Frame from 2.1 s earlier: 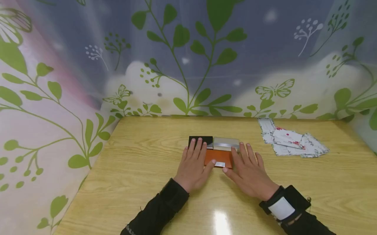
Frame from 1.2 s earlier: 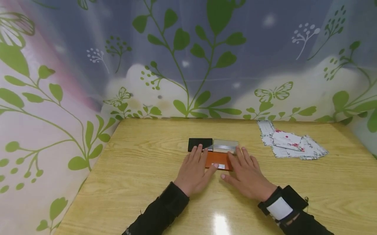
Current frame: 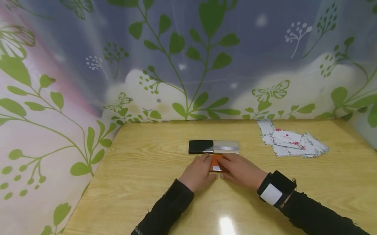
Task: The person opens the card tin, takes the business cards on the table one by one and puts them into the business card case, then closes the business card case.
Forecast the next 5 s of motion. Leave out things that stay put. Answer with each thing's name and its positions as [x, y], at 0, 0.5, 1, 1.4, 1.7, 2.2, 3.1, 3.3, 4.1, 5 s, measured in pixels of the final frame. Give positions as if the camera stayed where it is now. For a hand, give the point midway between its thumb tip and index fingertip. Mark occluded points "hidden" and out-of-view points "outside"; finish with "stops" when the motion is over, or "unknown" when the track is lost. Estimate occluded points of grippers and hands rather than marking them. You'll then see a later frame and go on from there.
business card with red flowers: [287, 137] [287, 137] [287, 137] [287, 137] [287, 137] [287, 137] [271, 137] [271, 138] [267, 143] [242, 140]
left hand: [213, 163] [212, 162] [212, 161] [212, 157] stops
right hand: [219, 166] [220, 167] [220, 166] [220, 160] [218, 144] [226, 137] [268, 143] [271, 146] [267, 151] [246, 137]

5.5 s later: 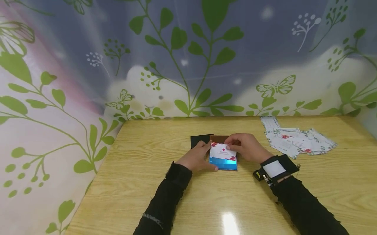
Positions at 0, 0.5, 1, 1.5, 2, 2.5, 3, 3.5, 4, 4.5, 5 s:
white business card with green leaves: hidden hidden hidden hidden [279, 139] [247, 134] [226, 156] [223, 156] stops
right hand: [225, 146] [224, 152] [276, 142] [275, 146] [276, 137] [250, 131] [228, 148] [226, 149] [224, 152] [227, 145] [265, 140]

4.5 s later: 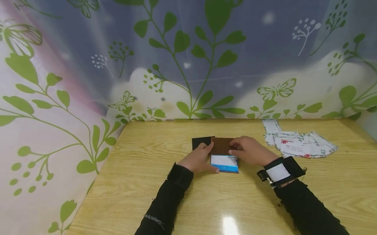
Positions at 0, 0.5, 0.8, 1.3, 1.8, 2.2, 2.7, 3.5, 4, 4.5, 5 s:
business card with red flowers: [295, 147] hidden hidden hidden [281, 156] [280, 155] [281, 146] [281, 131] [244, 143] [225, 156] [224, 158]
right hand: [228, 147] [266, 142] [269, 144] [267, 145] [272, 149] [271, 150] [277, 136] [277, 125] [244, 133] [229, 150] [227, 153]

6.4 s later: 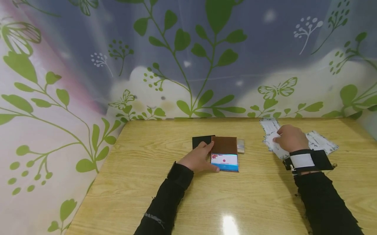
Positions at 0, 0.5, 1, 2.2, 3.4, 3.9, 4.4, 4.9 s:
white business card with green leaves: [273, 140] [270, 130] [233, 147] [225, 156] stops
right hand: [272, 138] [268, 131] [235, 142] [226, 151] [256, 136] [261, 143] [272, 135] [268, 124]

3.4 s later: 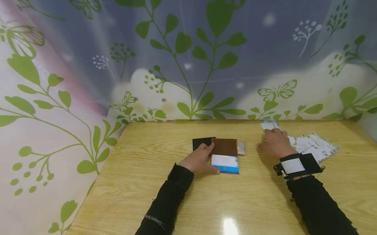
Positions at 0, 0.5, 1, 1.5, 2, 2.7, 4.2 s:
white business card with green leaves: hidden hidden hidden [271, 136] [262, 135] [262, 138] [225, 158]
right hand: [257, 138] [261, 145] [272, 136] [268, 126] [262, 138] [262, 141] [228, 151]

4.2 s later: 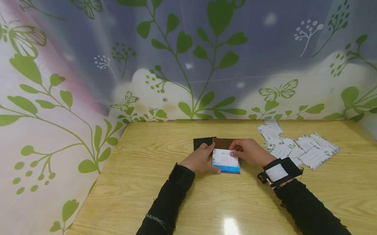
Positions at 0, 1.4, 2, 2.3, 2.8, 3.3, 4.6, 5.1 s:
white business card with leafy border: [268, 133] [262, 136] [262, 137] [249, 132] [227, 154] [225, 160] stops
right hand: [228, 151] [261, 145] [266, 142] [252, 130] [231, 148] [228, 155] [255, 148] [258, 146]

